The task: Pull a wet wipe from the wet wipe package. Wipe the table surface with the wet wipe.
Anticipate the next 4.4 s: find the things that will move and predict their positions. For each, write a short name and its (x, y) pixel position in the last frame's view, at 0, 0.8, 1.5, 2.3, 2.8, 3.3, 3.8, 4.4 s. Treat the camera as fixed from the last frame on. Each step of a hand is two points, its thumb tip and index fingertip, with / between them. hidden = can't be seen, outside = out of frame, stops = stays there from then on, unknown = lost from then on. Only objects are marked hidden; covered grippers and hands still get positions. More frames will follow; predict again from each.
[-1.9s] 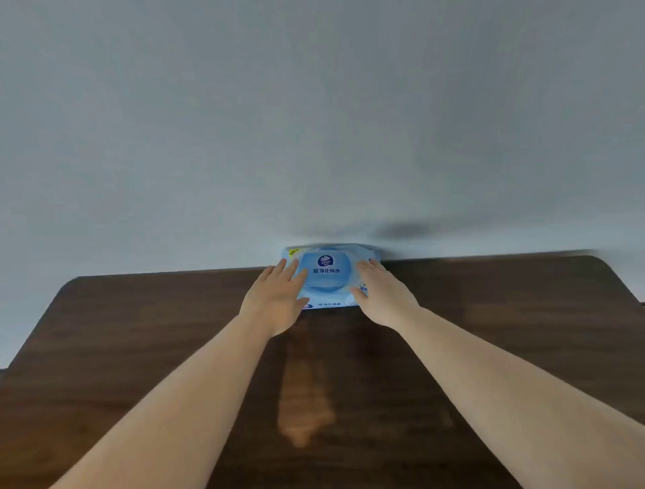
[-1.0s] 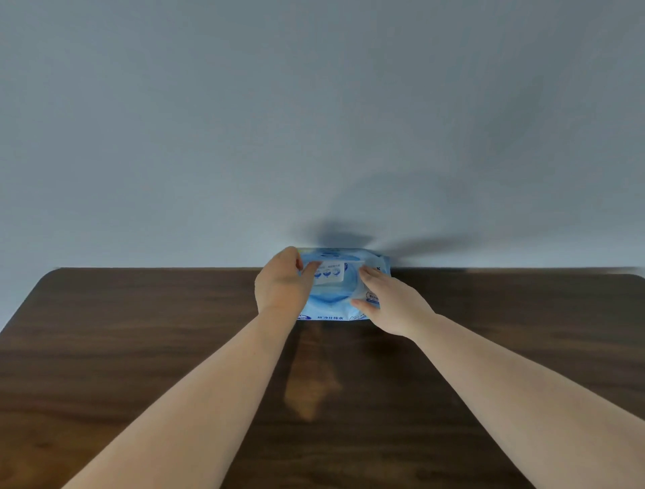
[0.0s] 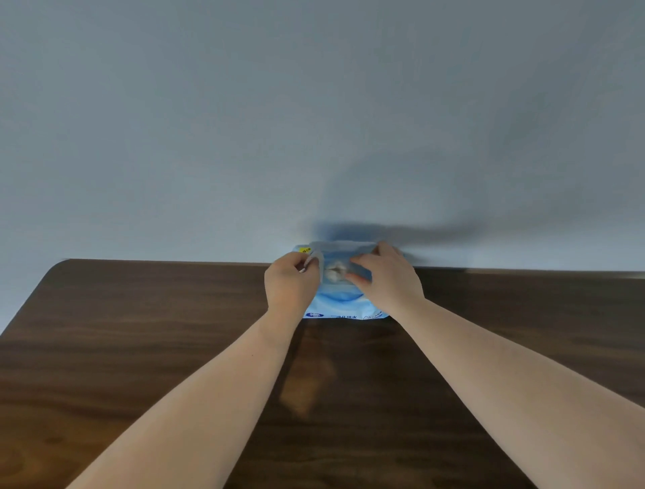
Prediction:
white wet wipe: (337, 272) (332, 257) (227, 313) (109, 373) (29, 358) (213, 367) (503, 377) outside
left hand: (312, 256)/(312, 274) (312, 252)/(307, 253) (219, 310)/(227, 309) (55, 468)/outside (40, 477)/outside (138, 438)/(91, 379) (424, 458)/(387, 360) (552, 459)/(491, 351)
right hand: (347, 269)/(352, 256) (352, 248)/(358, 245) (183, 304)/(218, 298) (74, 372)/(105, 338) outside/(18, 335) (181, 383)/(210, 337) (471, 370)/(501, 344) outside

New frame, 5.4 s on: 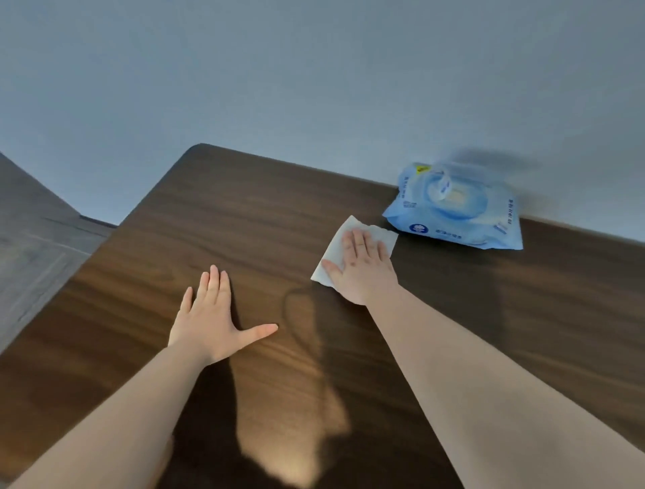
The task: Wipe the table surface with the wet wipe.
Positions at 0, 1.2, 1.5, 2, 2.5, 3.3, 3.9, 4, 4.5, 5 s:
white wet wipe: (353, 253) (302, 236) (497, 289) outside outside (362, 336) (178, 279) (165, 275) (210, 309) (519, 364)
left hand: (277, 324)/(224, 266) (261, 320)/(211, 266) (421, 329)/(383, 259) (627, 416)/(581, 313) (624, 417)/(582, 316) (275, 388)/(224, 311) (192, 391)/(143, 322) (185, 394)/(145, 321) (202, 392)/(145, 328) (453, 424)/(404, 324)
right hand: (327, 258)/(348, 230) (278, 245)/(295, 215) (469, 287)/(491, 261) outside outside (331, 343)/(355, 301) (145, 295)/(169, 256) (130, 291)/(154, 253) (178, 328)/(194, 283) (485, 363)/(512, 327)

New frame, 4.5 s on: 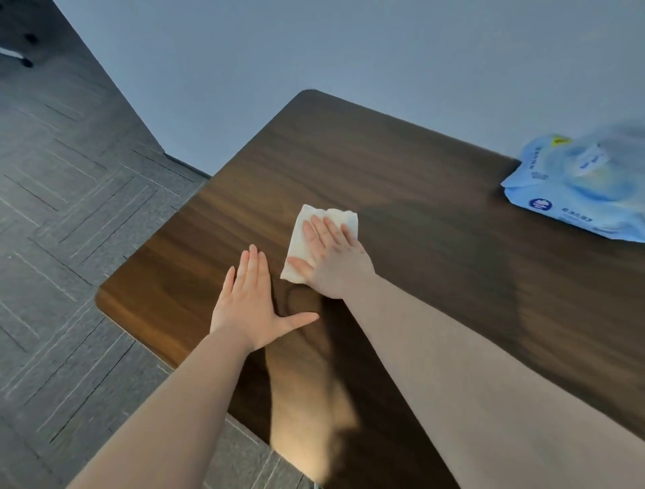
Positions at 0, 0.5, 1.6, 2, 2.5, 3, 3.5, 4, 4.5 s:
white wet wipe: (319, 244) (644, 362) outside (591, 336) (351, 232) (290, 226) (482, 311) outside outside
left hand: (317, 312)/(264, 248) (568, 398)/(520, 295) outside (482, 357)/(428, 262) (309, 313)/(256, 245) (306, 312)/(259, 244) (436, 373)/(391, 275) outside outside
right hand: (293, 254)/(306, 218) (604, 352)/(640, 325) outside (555, 325)/(595, 303) (322, 238)/(350, 208) (260, 239)/(280, 205) (448, 311)/(479, 277) outside outside

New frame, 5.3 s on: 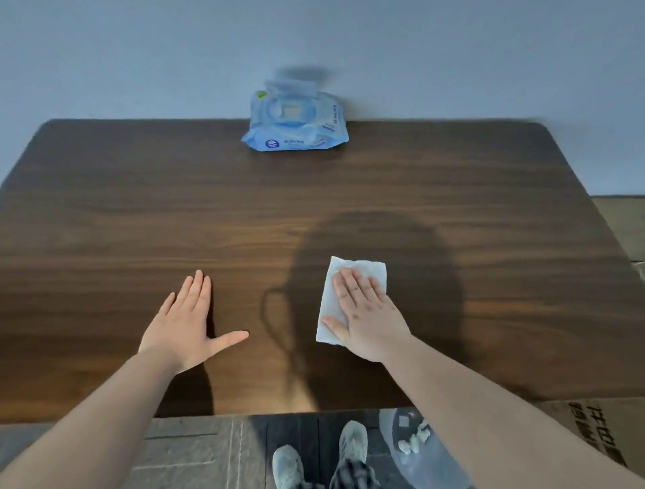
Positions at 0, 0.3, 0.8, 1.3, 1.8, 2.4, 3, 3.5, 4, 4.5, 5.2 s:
white wet wipe: (351, 298) (195, 315) (43, 313) (99, 319) (410, 289) (597, 331) (450, 294) (167, 306) (34, 323) (112, 355) (447, 334)
left hand: (247, 329)/(206, 272) (109, 366)/(52, 324) (51, 391)/outside (62, 388)/outside (275, 346)/(244, 275) (432, 350)/(398, 273) (350, 350)/(313, 275) (81, 395)/(32, 335) (34, 405)/outside (62, 416)/(11, 348) (371, 341)/(345, 273)
right hand: (326, 314)/(339, 268) (165, 336)/(179, 289) outside/(23, 299) (62, 346)/(84, 296) (382, 295)/(408, 265) (561, 316)/(599, 308) (421, 292)/(449, 267) (132, 326)/(156, 280) outside/(14, 310) (70, 391)/(91, 329) (417, 343)/(445, 303)

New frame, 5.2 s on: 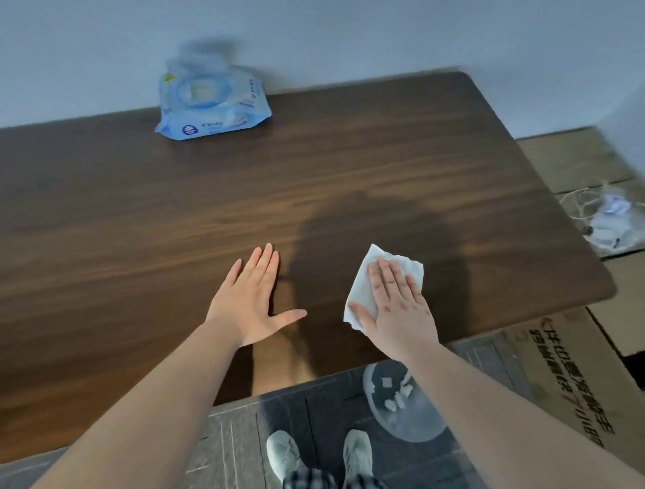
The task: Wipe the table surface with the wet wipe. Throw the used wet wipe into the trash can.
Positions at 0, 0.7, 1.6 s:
white wet wipe: (383, 286) (589, 306) (454, 391)
left hand: (307, 307)/(278, 247) (551, 286)/(536, 233) (580, 302)/(565, 250)
right hand: (355, 301)/(379, 258) (570, 295)/(590, 277) (452, 393)/(458, 409)

